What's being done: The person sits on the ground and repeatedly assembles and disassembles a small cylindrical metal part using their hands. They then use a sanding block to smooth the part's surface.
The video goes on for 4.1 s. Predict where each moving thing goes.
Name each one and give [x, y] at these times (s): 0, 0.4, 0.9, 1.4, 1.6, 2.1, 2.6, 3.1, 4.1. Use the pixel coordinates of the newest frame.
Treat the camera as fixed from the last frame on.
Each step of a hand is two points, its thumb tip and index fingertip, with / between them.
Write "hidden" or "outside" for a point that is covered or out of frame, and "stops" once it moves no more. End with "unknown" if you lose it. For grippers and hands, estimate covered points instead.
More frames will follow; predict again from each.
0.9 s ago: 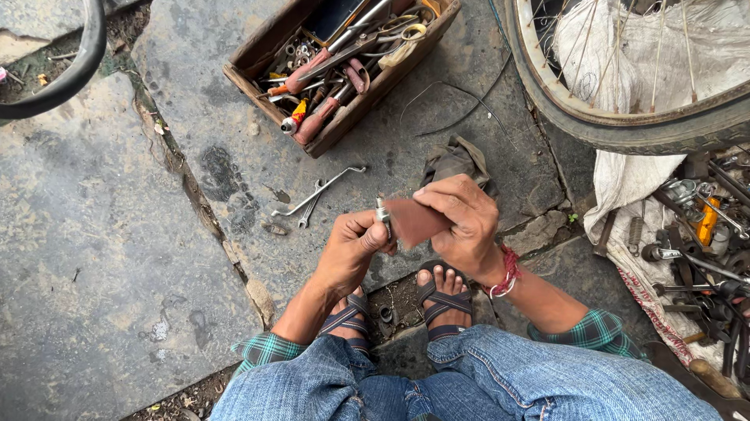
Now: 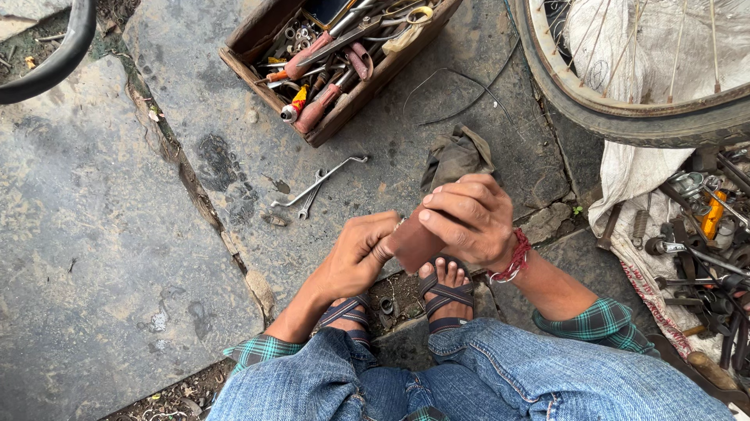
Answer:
small metal spark plug: [395, 232] [403, 237] [382, 212] [359, 205] [368, 199] [390, 210] [396, 220] [390, 220] [399, 223]
red-brown sandpaper with green backing: [416, 241] [426, 246] [422, 183] [412, 219] [416, 219] [435, 195] [423, 196] [420, 197] [432, 184]
left hand: [408, 245]/[398, 242] [409, 248]/[391, 242] [378, 230]/[400, 233] [367, 224]/[375, 211] [382, 215]/[391, 212] [401, 229]/[393, 207] [405, 235]/[403, 206] [393, 228]/[400, 202] [394, 228]/[403, 210]
right hand: [420, 227]/[420, 212] [416, 223]/[422, 212] [425, 191]/[440, 156] [444, 235]/[407, 216] [415, 250]/[403, 200] [432, 208]/[421, 194] [420, 202]/[410, 197] [416, 204]/[408, 199] [421, 200]/[428, 176]

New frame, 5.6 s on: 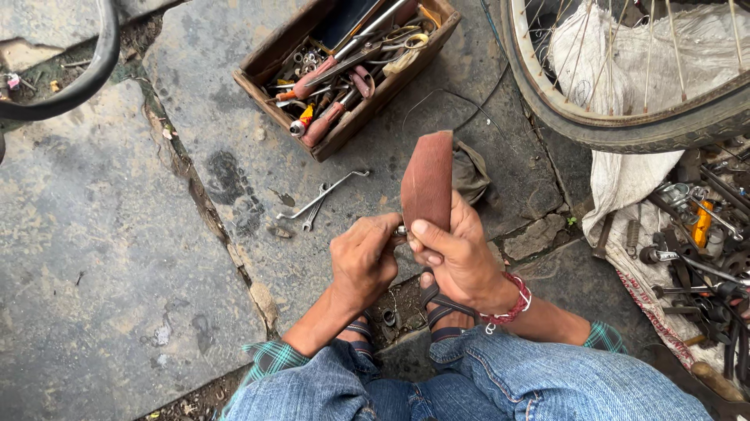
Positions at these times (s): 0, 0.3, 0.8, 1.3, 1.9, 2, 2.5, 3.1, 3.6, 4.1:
small metal spark plug: [400, 232] [402, 229] [397, 221] [397, 222] [399, 227] [395, 222] [389, 228] [392, 218] [394, 209] [402, 214]
red-brown sandpaper with green backing: [428, 184] [432, 184] [426, 187] [424, 189] [448, 191] [456, 187] [463, 189] [434, 205] [447, 179] [425, 179]
left hand: [389, 236]/[401, 218] [393, 236]/[398, 218] [392, 233]/[397, 213] [386, 237]/[396, 214] [397, 235]/[408, 220] [390, 231]/[407, 221] [373, 226]/[404, 228] [427, 363]/[462, 340] [392, 218]/[393, 202] [401, 224]/[400, 205]
right hand: [416, 223]/[415, 204] [418, 223]/[417, 204] [419, 226]/[418, 202] [418, 227]/[418, 210] [437, 210]/[442, 178] [436, 211]/[429, 191] [478, 199]/[446, 204] [446, 234]/[428, 222] [443, 213]/[428, 194] [423, 213]/[426, 166]

